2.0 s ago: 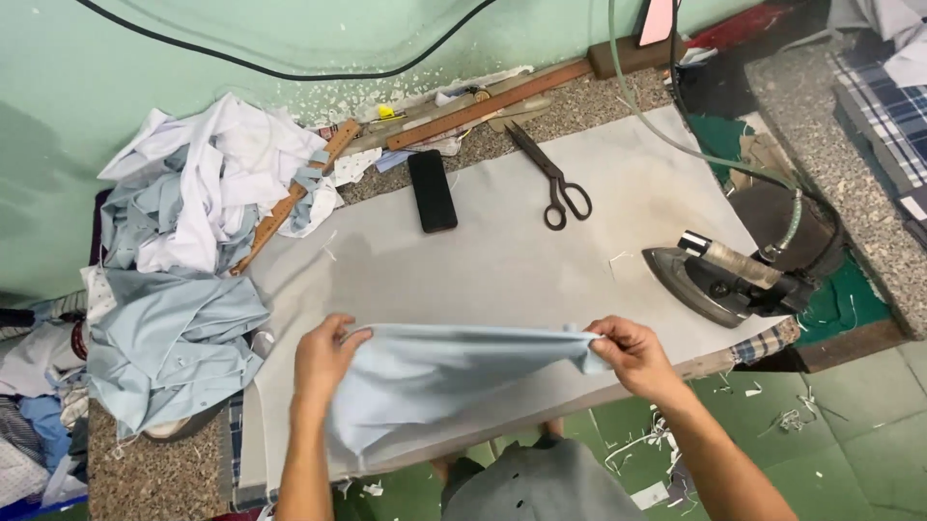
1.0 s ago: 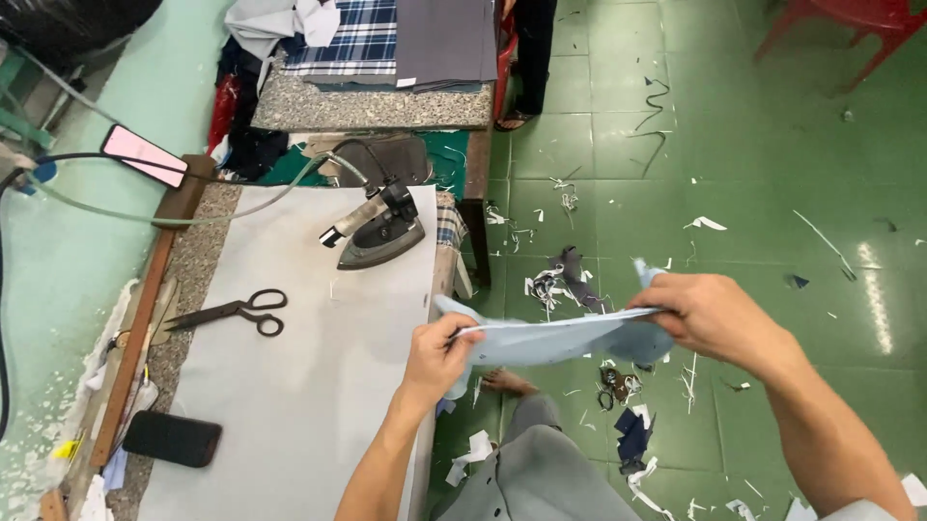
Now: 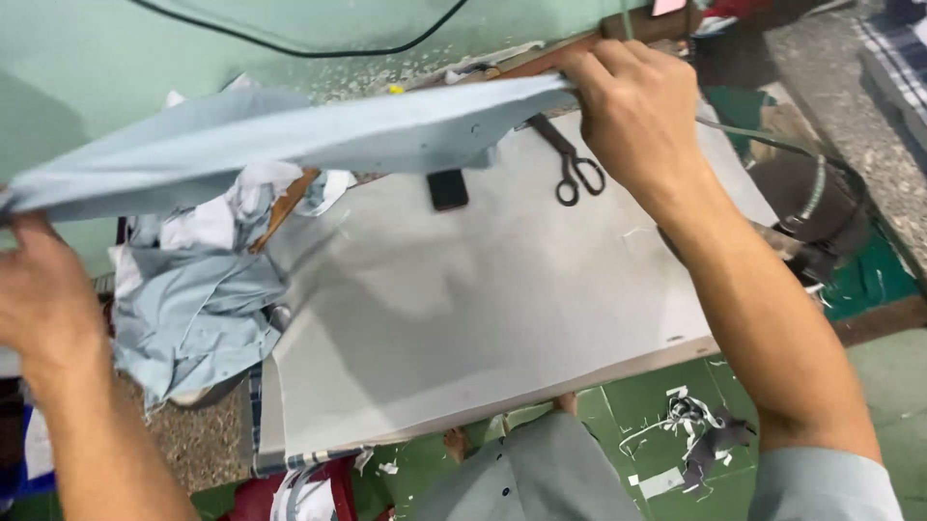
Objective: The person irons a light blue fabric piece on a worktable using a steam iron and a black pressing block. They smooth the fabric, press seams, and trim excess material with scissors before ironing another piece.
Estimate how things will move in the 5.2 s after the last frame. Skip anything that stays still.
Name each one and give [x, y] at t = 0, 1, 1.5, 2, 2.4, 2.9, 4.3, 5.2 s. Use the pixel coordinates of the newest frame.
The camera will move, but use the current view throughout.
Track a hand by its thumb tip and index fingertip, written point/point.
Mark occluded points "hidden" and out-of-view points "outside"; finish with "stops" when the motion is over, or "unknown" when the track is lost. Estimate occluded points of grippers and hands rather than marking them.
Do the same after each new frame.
light blue fabric piece: [297, 142] [449, 287] [445, 277] stops
steam iron: [789, 253] [789, 253] [789, 253] [727, 247] [620, 283] [318, 342] [277, 338] [291, 375]
left hand: [19, 200]/[19, 245] [348, 416]/[358, 395] [430, 356]/[403, 334] [671, 374]/[675, 341] [364, 376]/[347, 368] [312, 395]/[288, 388] [288, 398]/[288, 394] [355, 420]/[343, 408]
right hand: [611, 88]/[569, 74] [633, 334]/[608, 312] [814, 264]/[791, 230] [724, 232]/[733, 230] [619, 258]/[637, 244] [312, 323]/[340, 314] [284, 328]/[306, 317] [290, 357]/[316, 346]

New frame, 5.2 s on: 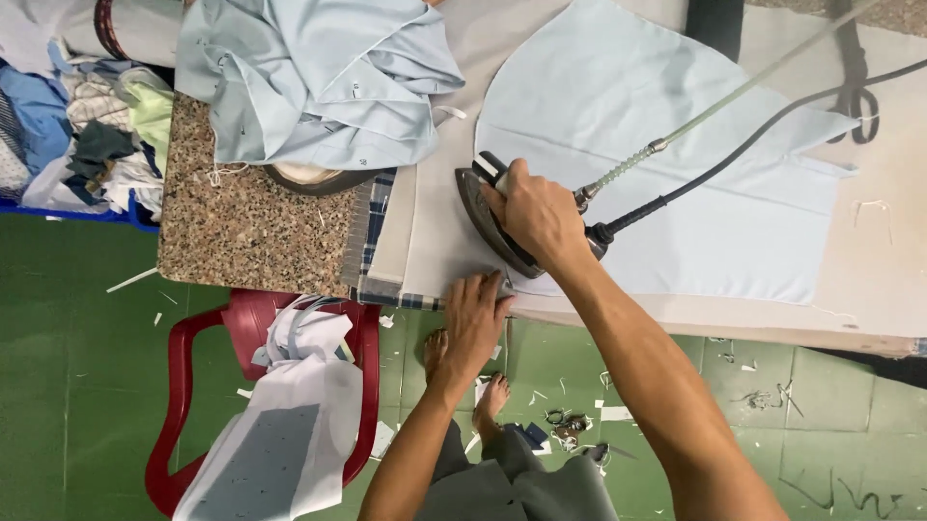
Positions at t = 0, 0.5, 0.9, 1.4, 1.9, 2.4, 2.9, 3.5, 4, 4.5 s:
steam iron: [507, 220] [499, 202] [525, 269] [530, 279] [537, 269] [540, 273] [547, 266] [527, 225] [497, 138] [501, 115]
black pressing block: [714, 25] [714, 25] [714, 25] [714, 25] [714, 25] outside outside [492, 337] [503, 281] [503, 268]
left hand: [515, 295]/[499, 276] [508, 312]/[503, 320] [511, 350]/[502, 348] [482, 328]/[477, 331] [690, 23]/[708, 15] outside outside [497, 371]/[493, 318] [548, 318]/[568, 293] [541, 307]/[564, 286]
right hand: [485, 193]/[517, 193] [477, 173]/[510, 168] [504, 248]/[531, 240] [504, 262]/[530, 254] [486, 272]/[518, 256] [489, 275]/[517, 269] [513, 270]/[525, 256] [506, 195]/[532, 212] [481, 111]/[513, 121] [475, 82]/[504, 92]

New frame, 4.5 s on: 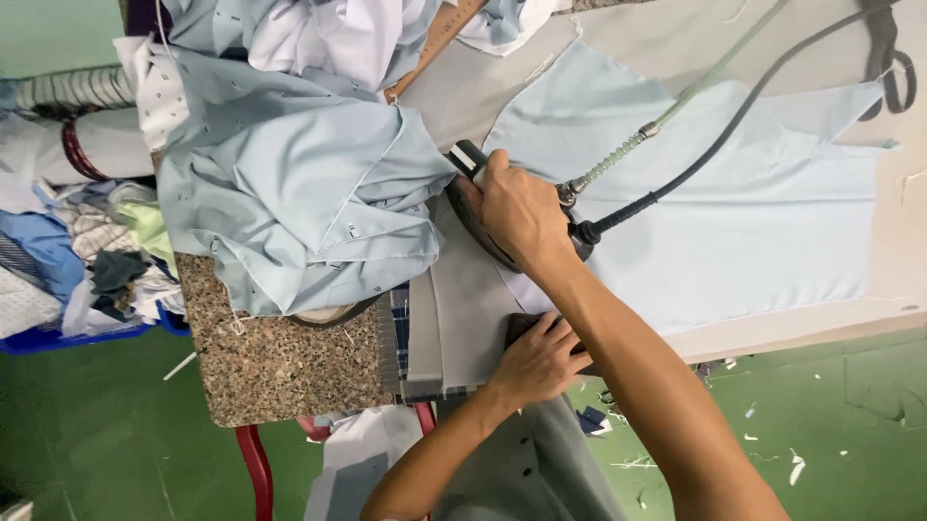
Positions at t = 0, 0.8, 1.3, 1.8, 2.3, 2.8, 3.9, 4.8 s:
steam iron: [500, 210] [772, 231] [723, 217] [568, 284] [607, 361] [610, 339] [848, 329] outside
black pressing block: [533, 336] [637, 221] [489, 265] [424, 319] [418, 318] [479, 329] [625, 346] [625, 346]
left hand: [579, 366]/[599, 347] [668, 238]/[662, 199] [517, 263]/[491, 244] [431, 325]/[416, 309] [434, 321]/[412, 307] [510, 341]/[499, 306] outside/[909, 271] outside
right hand: [465, 184]/[497, 184] [757, 203]/[786, 208] [696, 211]/[722, 195] [526, 317]/[534, 284] [582, 401]/[581, 363] [589, 387]/[588, 346] [828, 356]/[819, 326] [915, 334]/[921, 300]

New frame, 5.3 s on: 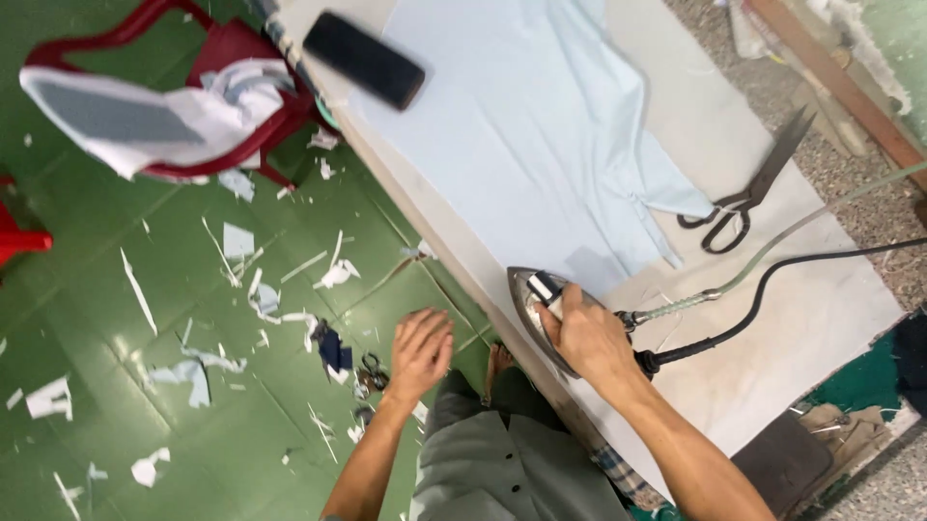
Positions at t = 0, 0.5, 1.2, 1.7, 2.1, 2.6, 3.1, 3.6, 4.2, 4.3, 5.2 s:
steam iron: [558, 321] [497, 139] [572, 224] [603, 269] [625, 365] [625, 403] [578, 244] [422, 133] [503, 229] [514, 240] [569, 314]
black pressing block: [364, 61] [365, 54] [480, 65] [519, 128] [621, 249] [614, 254] [422, 53] [347, 52] [413, 145] [424, 156] [400, 128]
left hand: [450, 336]/[452, 324] [364, 101]/[391, 63] [472, 112]/[496, 67] [495, 164]/[529, 142] [591, 283]/[627, 270] [589, 288]/[625, 278] [416, 94]/[455, 62] [340, 87]/[387, 70] [413, 173]/[455, 160] [422, 183]/[463, 170] [394, 162]/[429, 121]
right hand: [536, 312]/[565, 310] [472, 103]/[499, 125] [595, 202]/[597, 238] [619, 244]/[618, 277] [649, 350]/[648, 387] [665, 387]/[670, 421] [552, 242]/[591, 226] [377, 138]/[404, 128] [464, 234]/[491, 224] [476, 247]/[503, 235] [532, 310]/[560, 307]

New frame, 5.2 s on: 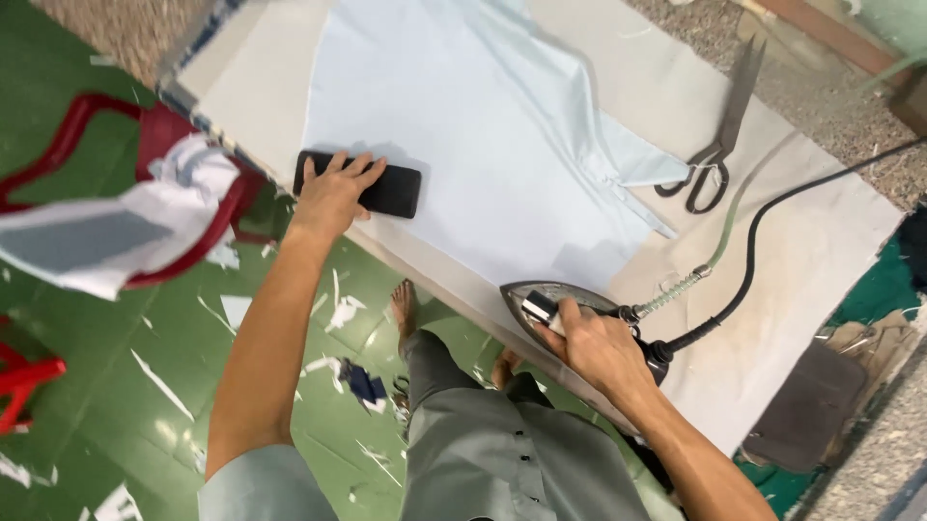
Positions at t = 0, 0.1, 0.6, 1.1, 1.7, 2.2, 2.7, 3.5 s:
steam iron: [577, 326] [559, 316] [487, 232] [570, 303] [718, 349] [750, 331] [746, 331] [739, 330]
black pressing block: [358, 184] [345, 162] [357, 108] [406, 163] [570, 311] [375, 161] [242, 45] [219, 48]
left hand: [363, 216]/[384, 165] [354, 194]/[368, 144] [367, 136]/[363, 89] [398, 200]/[424, 163] [551, 335]/[585, 310] [363, 188]/[380, 150] [260, 69]/[233, 29] [362, 159]/[357, 110]
right hand: [540, 333]/[566, 319] [520, 320]/[548, 306] [460, 196]/[490, 217] [579, 267]/[591, 295] [761, 314]/[765, 351] [721, 371]/[792, 360] unknown

